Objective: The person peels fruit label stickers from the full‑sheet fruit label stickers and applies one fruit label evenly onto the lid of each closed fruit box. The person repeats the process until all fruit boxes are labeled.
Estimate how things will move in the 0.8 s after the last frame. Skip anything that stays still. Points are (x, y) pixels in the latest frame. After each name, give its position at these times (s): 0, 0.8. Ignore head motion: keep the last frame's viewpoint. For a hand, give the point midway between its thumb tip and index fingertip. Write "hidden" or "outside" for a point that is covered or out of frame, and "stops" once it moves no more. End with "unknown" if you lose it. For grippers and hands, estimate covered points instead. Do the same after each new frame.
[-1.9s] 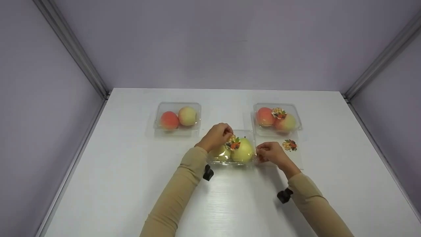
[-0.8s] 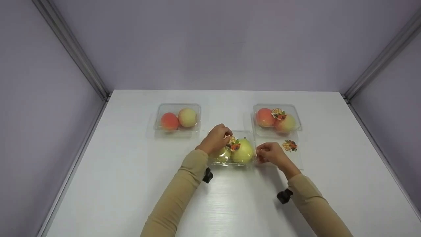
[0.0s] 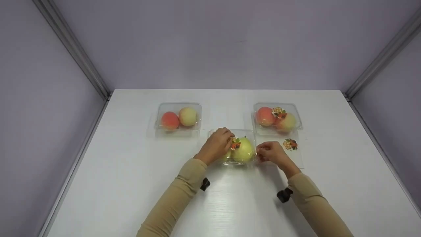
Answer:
left hand: (233, 138) (243, 153)

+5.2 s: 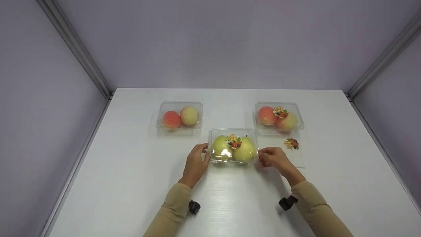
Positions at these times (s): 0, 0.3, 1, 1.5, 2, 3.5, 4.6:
colorful fruit label sticker: (234, 142) (234, 142) (232, 139) (232, 135) (232, 131) (231, 127) (230, 120)
clear plastic box of green pears: (234, 147) (234, 147) (232, 144) (232, 140) (232, 136) (231, 132) (230, 124)
left hand: (209, 147) (210, 149) (210, 146) (209, 141) (209, 136) (209, 138) (210, 133)
right hand: (258, 152) (258, 154) (256, 152) (256, 147) (255, 142) (254, 142) (252, 135)

